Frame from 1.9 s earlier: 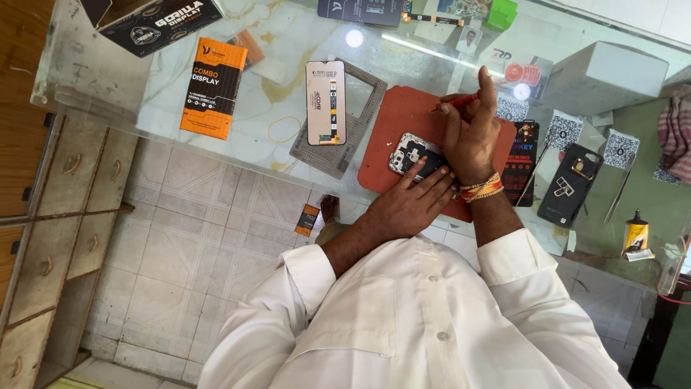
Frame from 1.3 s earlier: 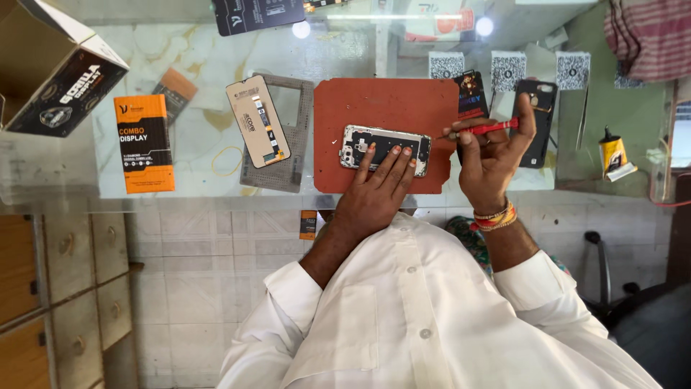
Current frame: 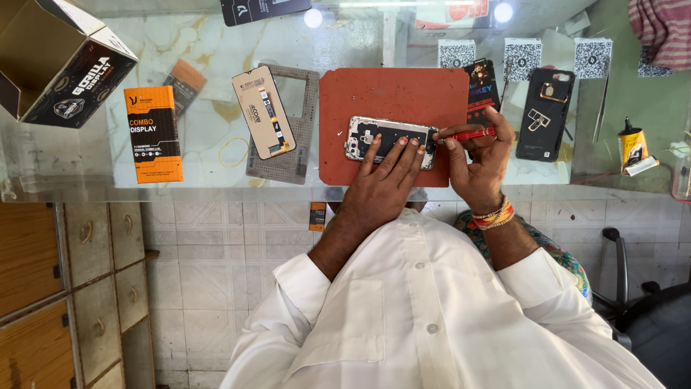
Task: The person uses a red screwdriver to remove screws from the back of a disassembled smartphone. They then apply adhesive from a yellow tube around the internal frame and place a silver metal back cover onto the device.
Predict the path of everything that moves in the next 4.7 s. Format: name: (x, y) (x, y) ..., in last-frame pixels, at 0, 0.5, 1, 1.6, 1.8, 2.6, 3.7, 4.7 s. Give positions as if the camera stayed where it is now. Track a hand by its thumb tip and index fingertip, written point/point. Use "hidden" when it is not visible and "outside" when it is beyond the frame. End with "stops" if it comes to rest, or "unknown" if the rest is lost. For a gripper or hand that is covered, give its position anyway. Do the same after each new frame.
red screwdriver: (466, 135) (464, 135) (464, 136) (450, 143) (450, 133) hidden hidden hidden
left hand: (412, 180)/(419, 149) (412, 178)/(421, 147) (411, 176)/(421, 147) (413, 180)/(423, 147) (416, 184)/(425, 149) (417, 189)/(422, 153) (393, 191)/(404, 153) (387, 187)/(406, 155)
right hand: (451, 139)/(488, 110) (449, 139)/(484, 109) (449, 141)/(483, 111) (442, 143)/(445, 122) (439, 141)/(446, 112) (425, 150)/(436, 115) (433, 146)/(424, 122) (407, 157)/(430, 109)

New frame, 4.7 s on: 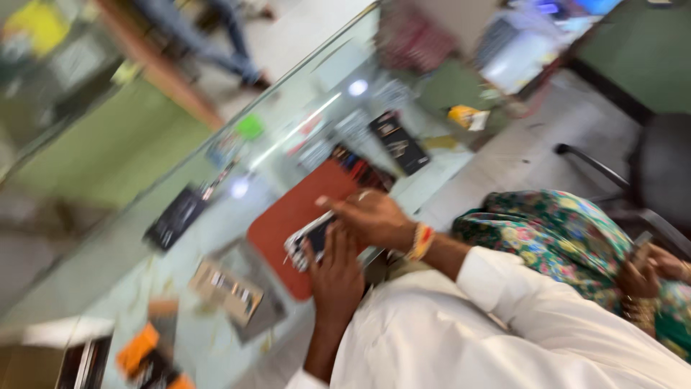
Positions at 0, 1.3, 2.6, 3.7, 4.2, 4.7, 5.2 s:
red screwdriver: hidden (283, 199) (305, 243) hidden hidden hidden hidden
left hand: (355, 262)/(347, 231) (363, 247)/(356, 226) (363, 251)/(356, 238) (357, 250)/(344, 230) (354, 248)/(346, 222) (355, 253)/(347, 230) (356, 257)/(351, 241)
right hand: (343, 233)/(324, 197) (283, 202)/(265, 174) (303, 250)/(290, 223) (301, 274)/(278, 260) (290, 277)/(266, 266) (300, 272)/(266, 264) (297, 264)/(266, 255)

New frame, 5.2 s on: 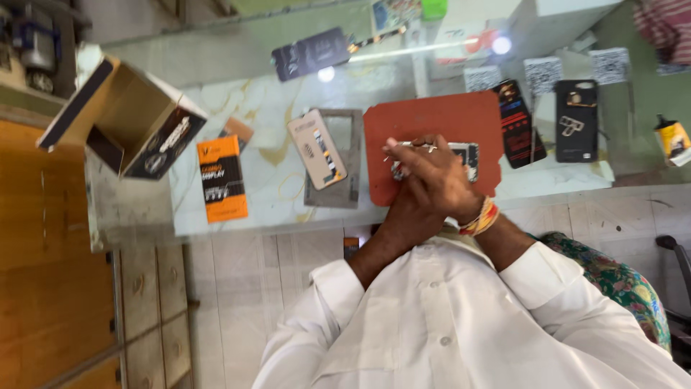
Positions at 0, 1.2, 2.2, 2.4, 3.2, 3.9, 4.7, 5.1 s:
red screwdriver: hidden (409, 107) (525, 146) (518, 141) (513, 139) (505, 127) (497, 137) (490, 134)
left hand: (440, 201)/(447, 184) (454, 200)/(456, 180) (456, 226)/(462, 172) (458, 227)/(461, 172) (458, 227)/(460, 172) (450, 200)/(460, 170) (450, 200)/(460, 170) (452, 199)/(467, 171)
right hand: (404, 171)/(390, 142) (402, 115)/(409, 74) (507, 148)/(561, 124) (504, 142)/(553, 118) (500, 141)/(545, 112) (480, 140)/(496, 113) (482, 138)/(497, 106) (486, 138)/(494, 105)

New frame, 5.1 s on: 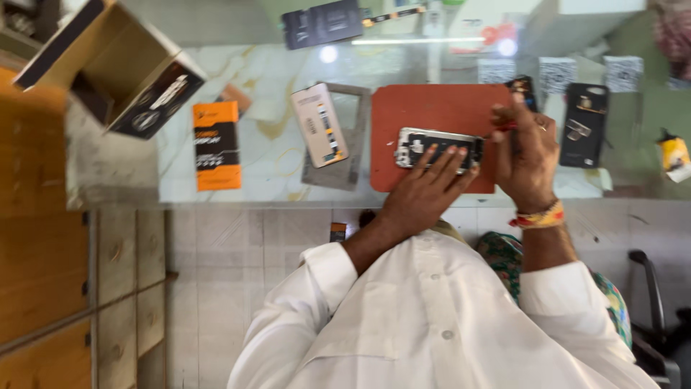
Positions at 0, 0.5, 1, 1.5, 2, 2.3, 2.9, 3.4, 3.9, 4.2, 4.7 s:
red screwdriver: (504, 128) (506, 129) (509, 128) (507, 124) (432, 95) (428, 98) (426, 99) (425, 98) (436, 125) (433, 127) (431, 129)
left hand: (454, 192)/(472, 165) (459, 194)/(471, 167) (458, 195)/(471, 167) (459, 193)/(473, 165) (456, 194)/(465, 173) (455, 193)/(465, 172) (456, 194)/(465, 174) (457, 194)/(463, 174) (452, 196)/(458, 182) (451, 197)/(456, 184) (450, 196)/(456, 187)
right hand: (499, 132)/(514, 97) (496, 126)/(515, 98) (506, 125)/(520, 97) (496, 121)/(522, 89) (423, 98)/(440, 64) (419, 100)/(432, 68) (419, 103)/(432, 71) (416, 100)/(430, 71) (421, 128)/(445, 95) (417, 132)/(440, 98) (416, 134)/(438, 101)

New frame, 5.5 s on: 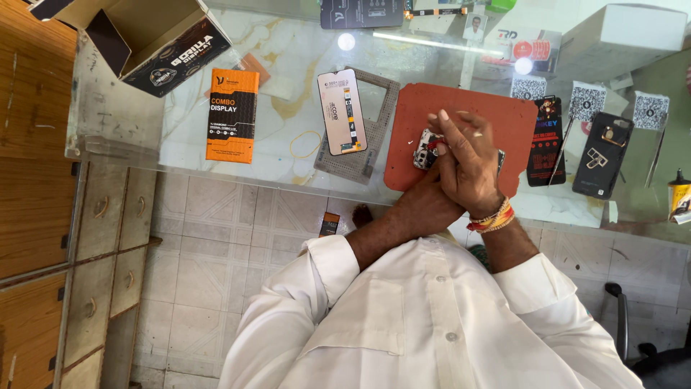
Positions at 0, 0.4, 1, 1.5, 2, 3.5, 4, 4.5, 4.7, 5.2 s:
red screwdriver: (441, 140) (442, 142) hidden hidden (532, 139) hidden (569, 169) stops
small rectangular metal camera bracket: (593, 163) (593, 163) (593, 163) (593, 163) (593, 163) hidden (440, 194) (440, 187) (440, 187) (428, 155)
left hand: (458, 204)/(464, 194) (460, 205)/(466, 198) (460, 203)/(469, 194) (457, 214)/(466, 187) (479, 233)/(481, 173) (467, 217)/(454, 196) (434, 196)/(440, 196) (434, 193)/(437, 188) (435, 187)/(437, 181) (425, 201)/(418, 190)
right hand: (437, 144)/(437, 117) (427, 145)/(430, 119) (425, 147)/(430, 124) (425, 149)/(418, 130) (527, 145)/(535, 148) (575, 170)/(574, 168) (450, 192)/(453, 193) (450, 188)/(450, 181) (443, 179)/(444, 179) (430, 148)/(435, 151)

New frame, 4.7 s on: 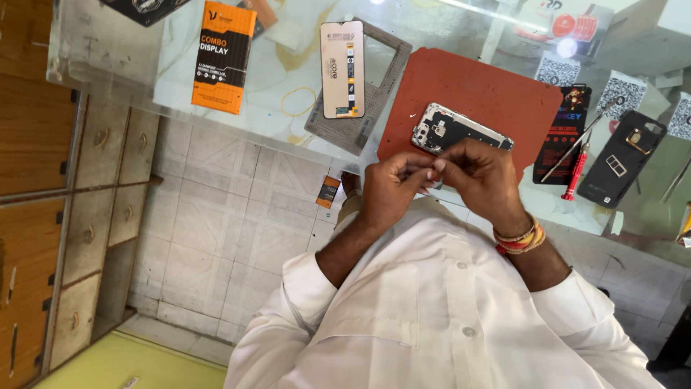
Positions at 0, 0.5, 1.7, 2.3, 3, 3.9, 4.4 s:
small rectangular metal camera bracket: (434, 168) (428, 131) (423, 131) stops
left hand: (430, 167)/(433, 161) (415, 180)/(410, 168) (415, 175)/(413, 162) (411, 171)/(408, 166) (412, 170)/(409, 168) (413, 172)/(409, 168) (420, 175)/(411, 161)
right hand: (438, 160)/(440, 160) (432, 124)/(437, 128) (425, 128)/(430, 127) (426, 128)/(433, 127) (431, 127)/(437, 129) (419, 150)/(421, 130) (431, 144)/(435, 125)

